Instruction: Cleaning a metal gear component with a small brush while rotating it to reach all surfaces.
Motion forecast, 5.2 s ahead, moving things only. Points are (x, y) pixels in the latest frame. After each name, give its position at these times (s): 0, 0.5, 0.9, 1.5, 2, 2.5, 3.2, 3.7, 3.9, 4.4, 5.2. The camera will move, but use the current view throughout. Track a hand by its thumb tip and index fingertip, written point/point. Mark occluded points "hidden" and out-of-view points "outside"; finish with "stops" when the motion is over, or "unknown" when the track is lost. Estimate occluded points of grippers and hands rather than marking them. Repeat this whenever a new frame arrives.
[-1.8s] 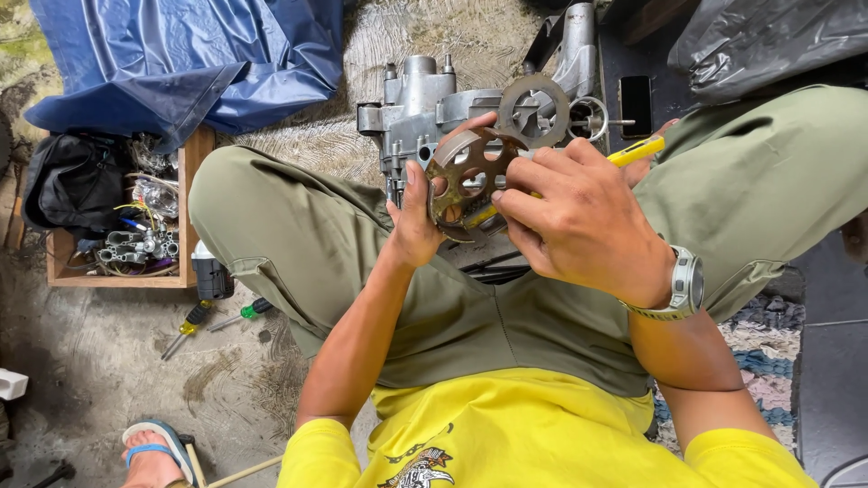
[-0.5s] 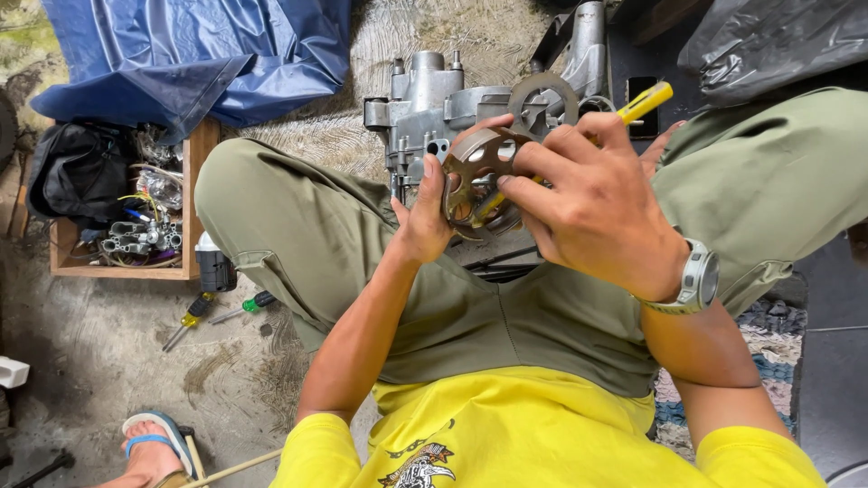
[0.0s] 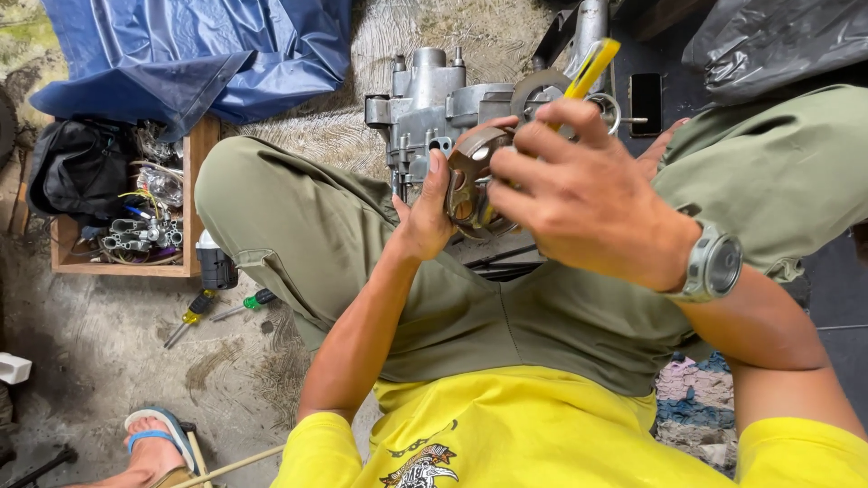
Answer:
small yellow-handled brush: (545, 137) (529, 144) (535, 130) (535, 125) (527, 137) (529, 133) (532, 139) (533, 138) (537, 135) (534, 140) (531, 146)
left hand: (436, 152)/(507, 122) (433, 152)/(504, 124) (427, 159)/(463, 147) (428, 158)/(461, 143) (431, 148)/(506, 121) (430, 151)/(506, 125) (425, 149)/(502, 122) stops
right hand: (514, 187)/(509, 187) (500, 201)/(495, 198) (503, 184)/(500, 180) (506, 178)/(502, 178) (500, 196)/(497, 196) (497, 194)/(494, 189) (498, 197)/(492, 188) (497, 199)/(492, 190) (500, 194)/(495, 185) (500, 195)/(495, 190) (493, 201)/(489, 198)

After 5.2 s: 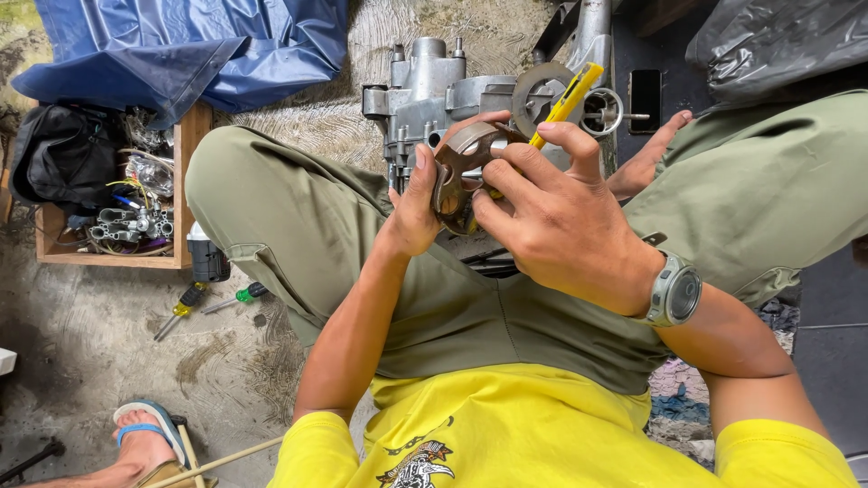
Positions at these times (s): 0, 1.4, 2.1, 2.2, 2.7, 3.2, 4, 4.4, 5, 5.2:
small yellow-handled brush: (533, 145) (530, 145) (534, 139) (528, 143) (530, 146) (534, 139) (549, 146) (546, 157) (556, 157) (561, 162)
left hand: (420, 148)/(499, 117) (420, 145)/(496, 117) (420, 142)/(496, 113) (419, 145)/(494, 112) (425, 150)/(495, 109) (422, 138)/(493, 107) (406, 134)/(487, 100) (414, 141)/(493, 108) stops
right hand: (493, 200)/(489, 197) (494, 193)/(489, 194) (497, 186)/(487, 184) (483, 197)/(481, 195) (489, 193)/(481, 186) (493, 188)/(486, 180) (496, 177)/(491, 171) (495, 189)/(489, 177) (499, 171)/(491, 163) (504, 173)/(493, 164)

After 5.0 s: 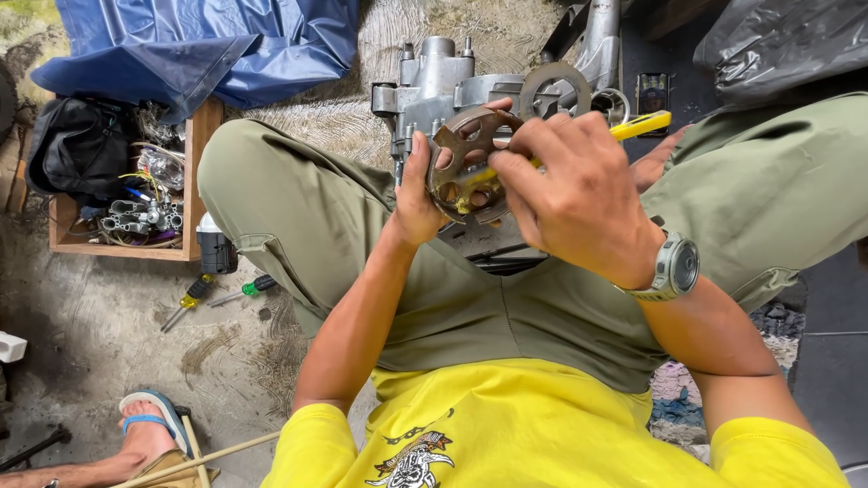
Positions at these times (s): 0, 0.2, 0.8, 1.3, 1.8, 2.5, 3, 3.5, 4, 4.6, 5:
small yellow-handled brush: (562, 153) (567, 158) (570, 155) (567, 163) (557, 164) (539, 200) (524, 199) (518, 180) stops
left hand: (418, 130)/(499, 100) (418, 134)/(502, 103) (432, 134)/(514, 113) (428, 137)/(516, 117) (440, 146)/(514, 115) (428, 136)/(516, 105) (417, 130)/(511, 98) (404, 133)/(502, 101) (401, 129)/(497, 97) stops
right hand: (504, 167)/(497, 157) (510, 169)/(499, 159) (513, 162)/(502, 148) (504, 170)/(498, 152) (512, 175)/(499, 149) (507, 182)/(490, 157) (504, 196)/(479, 154) (504, 192)/(463, 140) stops

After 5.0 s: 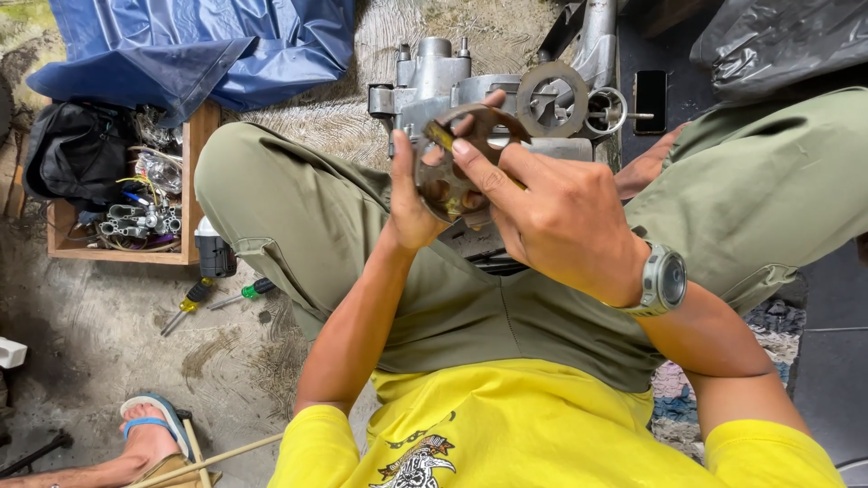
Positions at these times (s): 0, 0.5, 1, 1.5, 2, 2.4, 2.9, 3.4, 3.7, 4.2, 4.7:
small yellow-handled brush: (513, 183) (511, 186) (509, 174) (541, 146) (521, 182) (535, 189) (541, 173) (540, 166) (551, 157) (542, 163) (532, 169)
left hand: (394, 131)/(491, 95) (400, 135)/(492, 99) (415, 136)/(506, 100) (387, 128)/(469, 103) (408, 129)/(495, 97) (410, 125)/(502, 100) (425, 131)/(511, 111) (424, 141)/(492, 98) (418, 154)/(471, 88) (400, 153)/(480, 89) (414, 141)/(491, 102)
right hand: (496, 190)/(460, 140) (493, 193)/(461, 140) (491, 183)/(457, 129) (539, 152)/(528, 118) (503, 187)/(479, 153) (513, 202)/(483, 177) (515, 194)/(479, 168) (518, 180)/(485, 156) (536, 165)/(509, 133) (522, 168)/(505, 146) (516, 169)/(496, 141)

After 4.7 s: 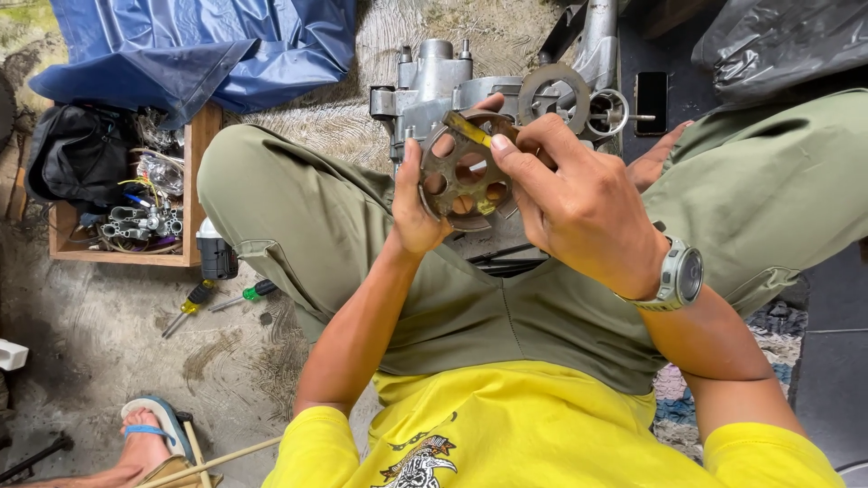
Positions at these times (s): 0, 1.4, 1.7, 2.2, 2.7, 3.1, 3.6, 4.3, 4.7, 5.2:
round perforated metal clutch drum: (472, 169) (477, 165) (481, 168) (481, 169) (490, 173) (492, 174) (495, 179) stops
small yellow-handled brush: (534, 169) (561, 151) (565, 144) (565, 145) (571, 144) (580, 143) (590, 145) (589, 143) (576, 145) (578, 149)
left hand: (416, 141)/(494, 101) (422, 149)/(478, 90) (430, 151)/(489, 96) (427, 152)/(486, 96) (437, 165)/(496, 99) (440, 164)/(501, 103) (443, 160)/(510, 110) (445, 165)/(504, 109) (443, 159)/(503, 108) (446, 161)/(511, 112)
right hand: (519, 169)/(498, 141) (529, 154)/(514, 139) (527, 155)/(512, 139) (529, 157)/(513, 139) (535, 156)/(523, 150) (547, 154)/(528, 142) (551, 164)/(537, 150) (547, 157)/(533, 146) (535, 167)/(520, 150) (533, 167)/(529, 158)

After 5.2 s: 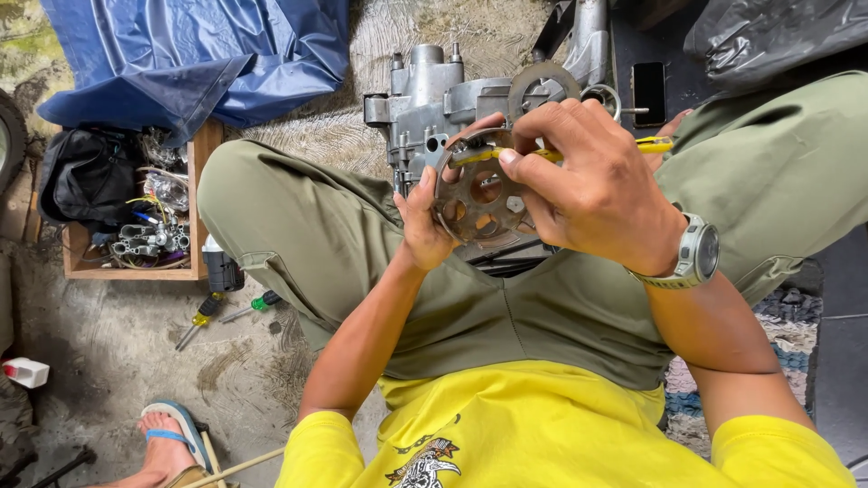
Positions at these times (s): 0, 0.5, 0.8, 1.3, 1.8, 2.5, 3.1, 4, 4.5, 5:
left hand: (432, 169)/(495, 118) (430, 174)/(489, 119) (430, 180)/(464, 176) (430, 177)/(486, 115) (435, 179)/(484, 115) (433, 179)/(492, 121) stops

